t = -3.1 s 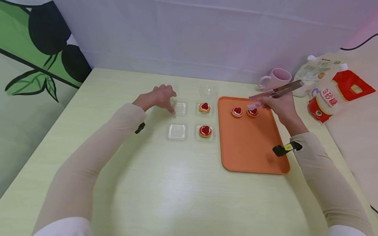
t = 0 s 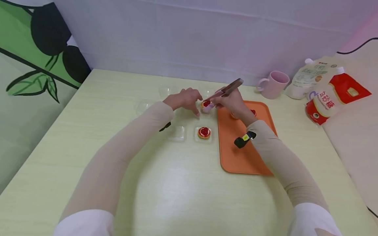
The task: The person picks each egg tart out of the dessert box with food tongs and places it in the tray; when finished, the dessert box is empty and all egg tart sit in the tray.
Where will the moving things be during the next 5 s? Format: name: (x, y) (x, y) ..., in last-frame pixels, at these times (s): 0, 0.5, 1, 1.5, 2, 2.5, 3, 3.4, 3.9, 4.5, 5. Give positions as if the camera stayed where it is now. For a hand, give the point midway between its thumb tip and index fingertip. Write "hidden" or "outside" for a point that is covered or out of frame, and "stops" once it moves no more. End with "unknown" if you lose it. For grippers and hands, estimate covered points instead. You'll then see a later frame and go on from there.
pink-tipped metal food tongs: (223, 92) (240, 92) (260, 100) (263, 113) (260, 115) (263, 114) (263, 112) (250, 113) (226, 118) (221, 119) (240, 113)
egg tart with red topping: (206, 104) (220, 102) (236, 109) (240, 123) stops
egg tart with red topping: (204, 133) (204, 133) (204, 133) (204, 133) (204, 133) (204, 133) (204, 133) (204, 133) (204, 133) (204, 132) (217, 124)
left hand: (196, 108) (196, 108) (196, 107) (196, 107) (196, 107) (196, 107) (196, 104) (197, 118) (197, 131) stops
right hand: (208, 97) (223, 95) (240, 102) (245, 115) (242, 118) (245, 115) (243, 114) (228, 116) (209, 123) (206, 124) (221, 117)

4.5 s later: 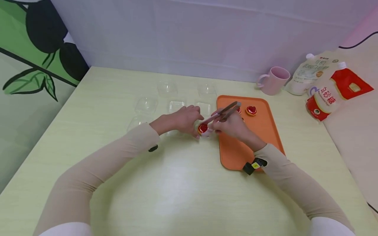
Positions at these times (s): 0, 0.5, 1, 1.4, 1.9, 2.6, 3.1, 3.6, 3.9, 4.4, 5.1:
pink-tipped metal food tongs: (221, 116) (239, 110) (276, 105) (275, 112) (275, 114) (288, 108) (281, 101) (278, 89) (270, 88) (276, 104) (291, 127)
egg tart with red topping: (203, 129) (216, 122) (251, 113) (252, 121) stops
right hand: (206, 121) (220, 114) (255, 106) (257, 113) (258, 114) (268, 103) (277, 91) (309, 89) (273, 91) (270, 97) (281, 122)

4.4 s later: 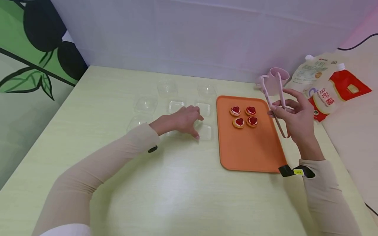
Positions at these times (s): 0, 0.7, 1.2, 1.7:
pink-tipped metal food tongs: (276, 105) (290, 128) (290, 127) (293, 130)
right hand: (271, 98) (281, 122) (282, 127) (285, 126)

